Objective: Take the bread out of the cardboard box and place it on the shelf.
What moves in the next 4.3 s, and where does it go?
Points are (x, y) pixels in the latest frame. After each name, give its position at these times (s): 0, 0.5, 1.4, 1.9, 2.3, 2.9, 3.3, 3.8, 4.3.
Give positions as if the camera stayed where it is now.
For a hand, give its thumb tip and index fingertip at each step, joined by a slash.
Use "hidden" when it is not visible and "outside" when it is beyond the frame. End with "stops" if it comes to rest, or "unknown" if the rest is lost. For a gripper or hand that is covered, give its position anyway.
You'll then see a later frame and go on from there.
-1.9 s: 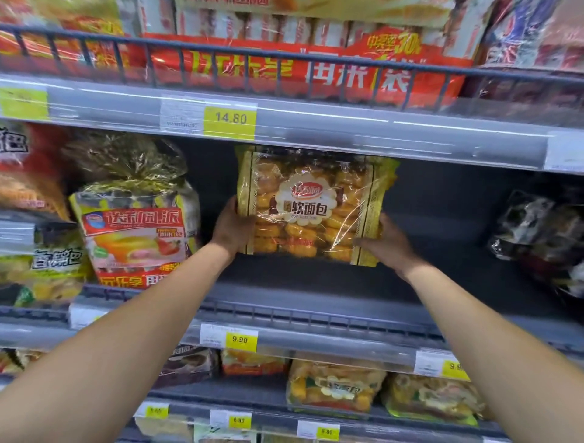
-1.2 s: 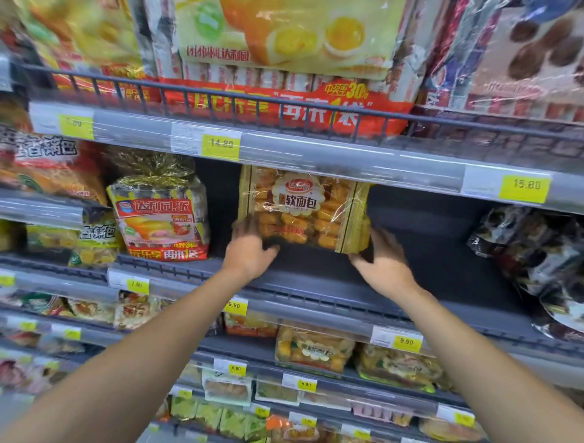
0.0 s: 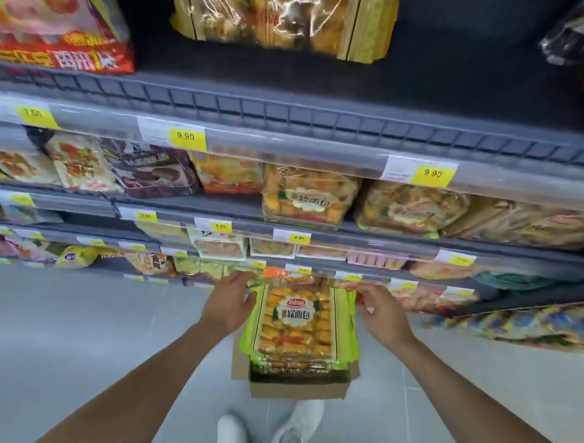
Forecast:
green-edged bag of bread rolls: (297, 324) (300, 320) (301, 322) (299, 320) (275, 310) (82, 337) (140, 170) (261, 0) outside
left hand: (253, 291)/(257, 275) (258, 321)/(246, 311) (263, 325)/(263, 315) (255, 321)/(255, 315) (205, 328)/(205, 318) outside outside outside outside
right hand: (357, 307)/(355, 293) (343, 329)/(357, 322) (344, 327)/(342, 326) (351, 325)/(348, 320) (338, 322)/(342, 313) (256, 334)/(250, 346) (316, 213)/(331, 205) (415, 44)/(444, 62) outside

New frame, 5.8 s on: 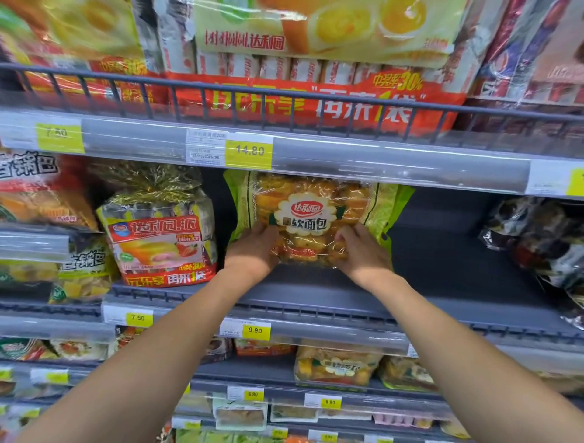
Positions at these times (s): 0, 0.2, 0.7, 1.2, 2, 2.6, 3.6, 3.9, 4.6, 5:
green-edged bag of bread rolls: outside outside outside outside outside outside outside outside (288, 434) (329, 320)
left hand: (274, 258)/(274, 238) (277, 261)/(277, 237) (314, 322)/(314, 309) outside/(303, 441) outside outside outside outside outside/(148, 399) (232, 342)/(208, 290)
right hand: (336, 261)/(337, 243) (338, 264)/(338, 246) (375, 324)/(368, 315) outside outside outside outside outside outside/(399, 422) (422, 342)/(421, 322)

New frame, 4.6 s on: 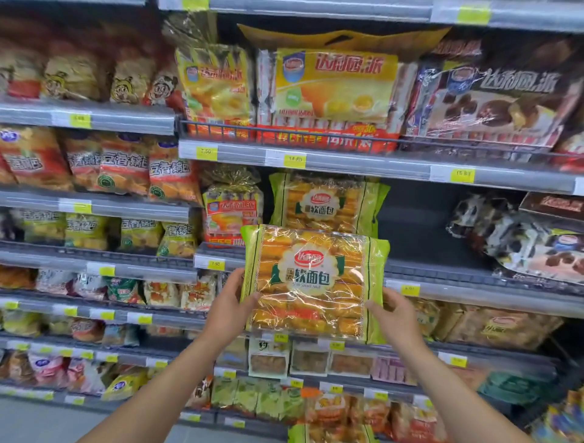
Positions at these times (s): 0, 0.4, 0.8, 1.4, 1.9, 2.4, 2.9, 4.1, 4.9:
green-edged bag of bread rolls: (313, 284) (335, 242) (336, 216) (324, 214) stops
green-edged bag of bread rolls: (330, 434) (330, 434) (330, 434) (330, 434) (330, 434) (330, 434) (330, 434) outside (340, 421)
left hand: (258, 293)/(250, 266) (285, 250)/(272, 227) (292, 226)/(285, 207) (293, 214)/(270, 203) (293, 216)/(279, 209) (304, 244)/(290, 227) (316, 354)/(317, 352) outside (308, 432)/(305, 428)
right hand: (367, 301)/(367, 289) (382, 257)/(382, 248) (375, 235)/(376, 224) (358, 225)/(366, 222) (358, 225)/(367, 221) (375, 252)/(383, 240) (387, 359)/(384, 357) outside (379, 432)/(376, 431)

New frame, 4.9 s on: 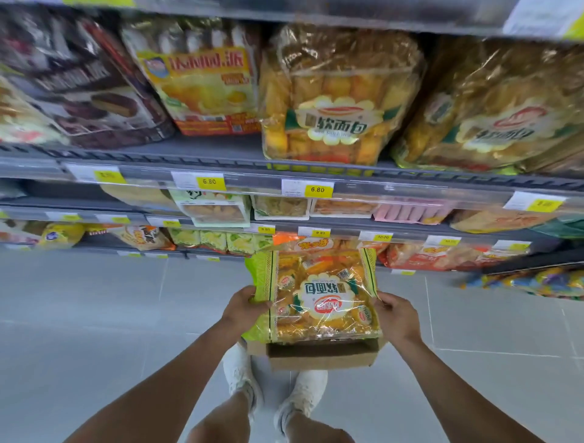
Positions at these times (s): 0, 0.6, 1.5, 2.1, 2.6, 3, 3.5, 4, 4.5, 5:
green-edged bag of bread rolls: (317, 295) (293, 336) hidden hidden outside (534, 137) outside outside outside outside
left hand: (272, 303)/(268, 298) (167, 318)/(179, 268) unknown
right hand: (374, 297)/(369, 294) (423, 308)/(423, 324) unknown

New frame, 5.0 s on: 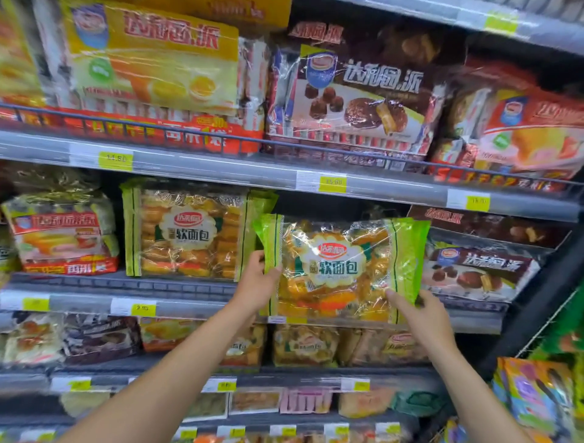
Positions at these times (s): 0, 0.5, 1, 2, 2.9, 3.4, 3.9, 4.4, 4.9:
green-edged bag of bread rolls: (338, 269) (328, 244) (324, 236) (315, 217) (327, 220) stops
left hand: (280, 262)/(261, 245) (296, 253)/(280, 231) (294, 260)/(283, 239) (305, 236)/(289, 222) (284, 318)/(294, 297) outside outside outside outside
right hand: (386, 286)/(394, 291) (372, 264)/(389, 259) (365, 268)/(369, 253) (338, 240)/(347, 230) (328, 329)/(330, 309) outside outside outside outside

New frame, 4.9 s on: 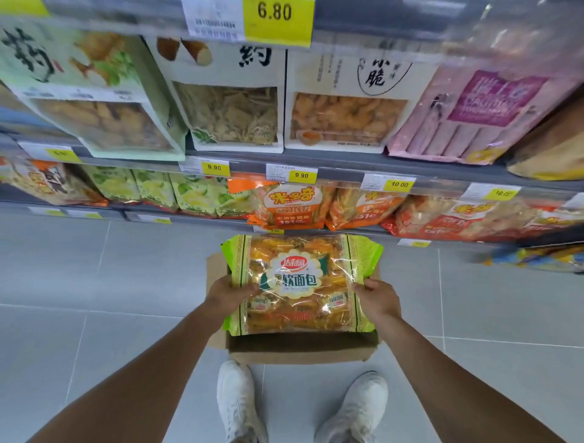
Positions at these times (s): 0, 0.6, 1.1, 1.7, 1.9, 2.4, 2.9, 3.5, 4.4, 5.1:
green-edged bag of bread rolls: (298, 284) (325, 298) hidden hidden hidden hidden hidden hidden hidden hidden
left hand: (258, 284)/(252, 283) (211, 303)/(200, 286) unknown
right hand: (352, 280)/(357, 283) (469, 298)/(497, 337) unknown

